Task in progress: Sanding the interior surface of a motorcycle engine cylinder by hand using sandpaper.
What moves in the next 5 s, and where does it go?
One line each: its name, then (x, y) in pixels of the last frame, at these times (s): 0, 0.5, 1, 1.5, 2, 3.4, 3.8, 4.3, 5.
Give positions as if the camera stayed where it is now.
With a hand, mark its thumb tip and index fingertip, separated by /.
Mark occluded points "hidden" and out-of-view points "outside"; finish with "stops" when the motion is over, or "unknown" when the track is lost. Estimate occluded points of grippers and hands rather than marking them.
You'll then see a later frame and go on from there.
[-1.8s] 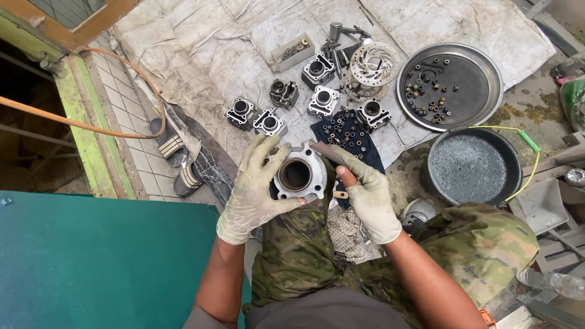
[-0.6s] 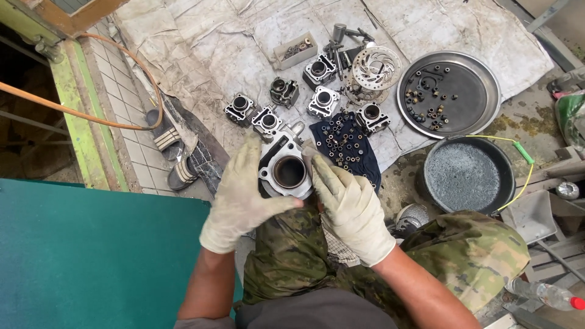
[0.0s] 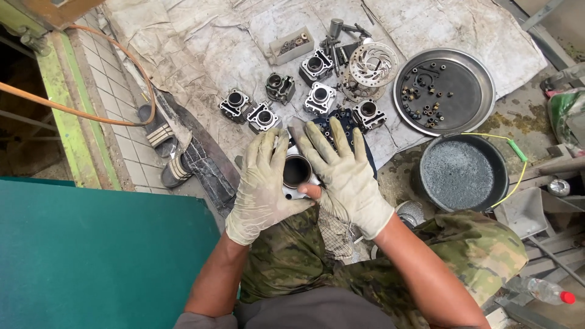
folded gray sandpaper piece: (297, 131) (296, 128) (296, 129) (298, 126) (304, 135) (318, 164) (305, 136) (300, 135) (308, 153)
left hand: (318, 206)/(286, 135) (314, 209)/(289, 135) (314, 209)/(289, 134) (317, 212)/(292, 137) (318, 213)/(293, 137) (312, 216)/(288, 136) stops
right hand: (296, 198)/(302, 138) (295, 197)/(297, 135) (300, 194)/(299, 138) (299, 191)/(299, 137) (306, 190)/(302, 144) (316, 220)/(315, 173) (304, 193)/(305, 147) (299, 197)/(299, 146) (310, 225)/(309, 165)

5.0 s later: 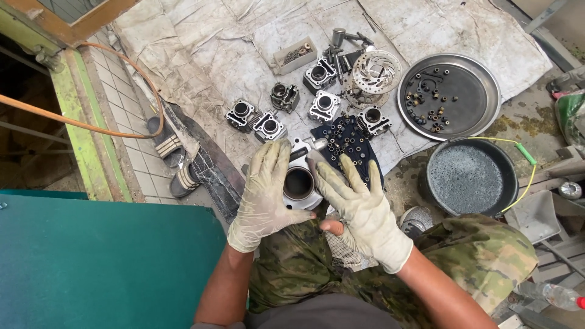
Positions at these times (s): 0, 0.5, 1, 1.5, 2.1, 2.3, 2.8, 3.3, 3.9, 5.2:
folded gray sandpaper piece: (314, 162) (313, 154) (294, 128) (297, 133) (320, 161) (320, 162) (317, 154) (314, 143) (373, 185) (319, 113)
left hand: (317, 223)/(289, 144) (321, 224)/(294, 145) (321, 221)/(288, 143) (319, 223)/(285, 145) (319, 224)/(287, 141) (320, 224)/(288, 143) (318, 223)/(288, 141) (324, 219)/(286, 143) (326, 212)/(279, 146) (307, 221)/(263, 170)
right hand: (319, 232)/(315, 173) (318, 229)/(316, 166) (301, 195)/(296, 143) (301, 196)/(298, 147) (320, 232)/(321, 175) (315, 230)/(317, 174) (314, 229)/(317, 170) (308, 216)/(312, 160) (400, 202)/(389, 189) (336, 116)/(328, 110)

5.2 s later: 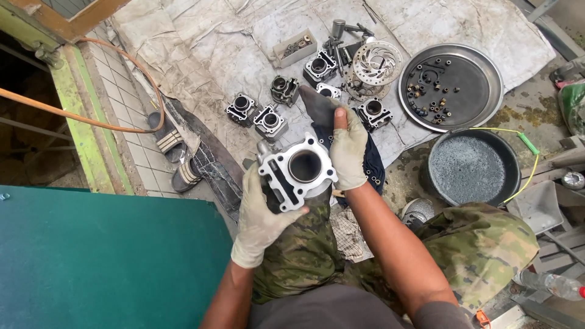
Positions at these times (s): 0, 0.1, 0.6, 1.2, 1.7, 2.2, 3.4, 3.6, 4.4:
folded gray sandpaper piece: (317, 104) (314, 100) (303, 102) (327, 114) (311, 161) (294, 125) (307, 151) (289, 121) (305, 153)
left hand: (307, 213)/(261, 162) (308, 218)/(264, 175) (271, 199)/(248, 164) (305, 216)/(297, 146) (300, 198)/(283, 142) (304, 196)/(281, 142) (302, 197)/(279, 141) (308, 190)/(280, 143) (302, 197)/(275, 142)
right hand: (334, 107)/(326, 101) (332, 99)/(324, 94) (316, 99)/(308, 94) (340, 125)/(327, 116) (297, 221)/(305, 179) (285, 185)/(296, 139) (290, 216)/(304, 158) (281, 187)/(292, 128) (286, 226)/(301, 163)

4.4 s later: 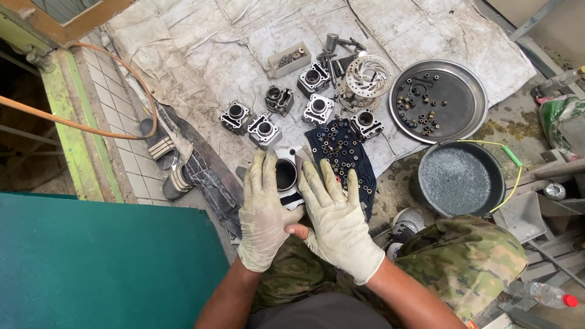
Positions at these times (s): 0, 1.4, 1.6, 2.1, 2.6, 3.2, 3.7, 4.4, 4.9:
folded gray sandpaper piece: (303, 163) (292, 129) (292, 136) (302, 157) (297, 160) (303, 148) (306, 152) (310, 175) (296, 189)
left hand: (298, 206)/(273, 151) (305, 197)/(273, 151) (296, 198)/(271, 151) (315, 205)/(266, 150) (291, 198)/(258, 154) (296, 174)/(281, 147) (300, 229)/(240, 159) (304, 208)/(261, 174) (291, 202)/(256, 175)
right hand: (283, 234)/(298, 172) (278, 197)/(290, 139) (279, 202)/(291, 147) (298, 200)/(300, 168) (296, 196)/(292, 165) (303, 184)/(294, 153) (315, 184)/(301, 156) (308, 225)/(302, 186) (303, 230)/(290, 200)

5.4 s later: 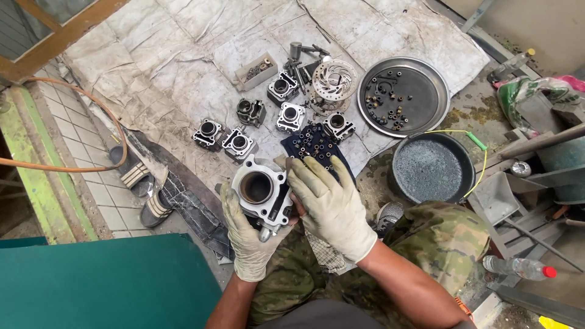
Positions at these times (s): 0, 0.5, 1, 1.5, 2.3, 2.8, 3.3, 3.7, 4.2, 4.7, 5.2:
silver engine cylinder block: (261, 192) (276, 186) (273, 187) (273, 189) (267, 190) (267, 192) (270, 193) (272, 193) (268, 192) stops
folded gray sandpaper piece: (288, 166) (298, 168) (292, 185) (304, 170) (293, 185) (294, 184) (302, 180) (319, 165) (308, 184) (315, 174) (294, 198)
left hand: (299, 219)/(230, 188) (290, 234)/(248, 188) (298, 218)/(245, 186) (304, 213)/(247, 184) (287, 213)/(242, 187) (302, 213)/(245, 185) (300, 215)/(244, 189) (301, 214)/(245, 184) (301, 219)/(243, 189) (303, 216)/(243, 186) (299, 211)/(243, 186)
right hand: (288, 196)/(288, 177) (275, 231)/(291, 185) (281, 249)/(282, 210) (295, 260)/(286, 196) (287, 269)/(275, 210) (290, 263)/(276, 211) (288, 256)/(280, 202) (307, 210)/(300, 183) (292, 234)/(279, 206) (291, 245)/(280, 198) (287, 270)/(269, 219)

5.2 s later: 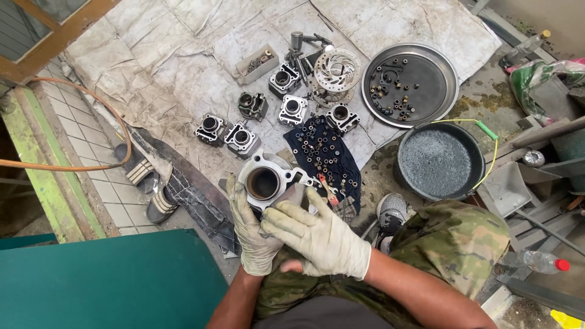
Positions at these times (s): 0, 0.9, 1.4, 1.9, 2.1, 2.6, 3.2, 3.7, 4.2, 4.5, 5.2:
folded gray sandpaper piece: (292, 195) (324, 159) (296, 194) (305, 177) (318, 173) (298, 203) (314, 189) (317, 174) (313, 183) (305, 190) (315, 180)
right hand: (285, 268)/(267, 216) (298, 229)/(285, 185) (286, 259)/(270, 210) (311, 196)/(300, 174) (327, 187)/(309, 175) (286, 256)/(269, 216) (294, 235)/(281, 201) (294, 245)/(279, 196) (289, 253)/(279, 197) (289, 254)/(276, 206) (293, 231)/(283, 196)

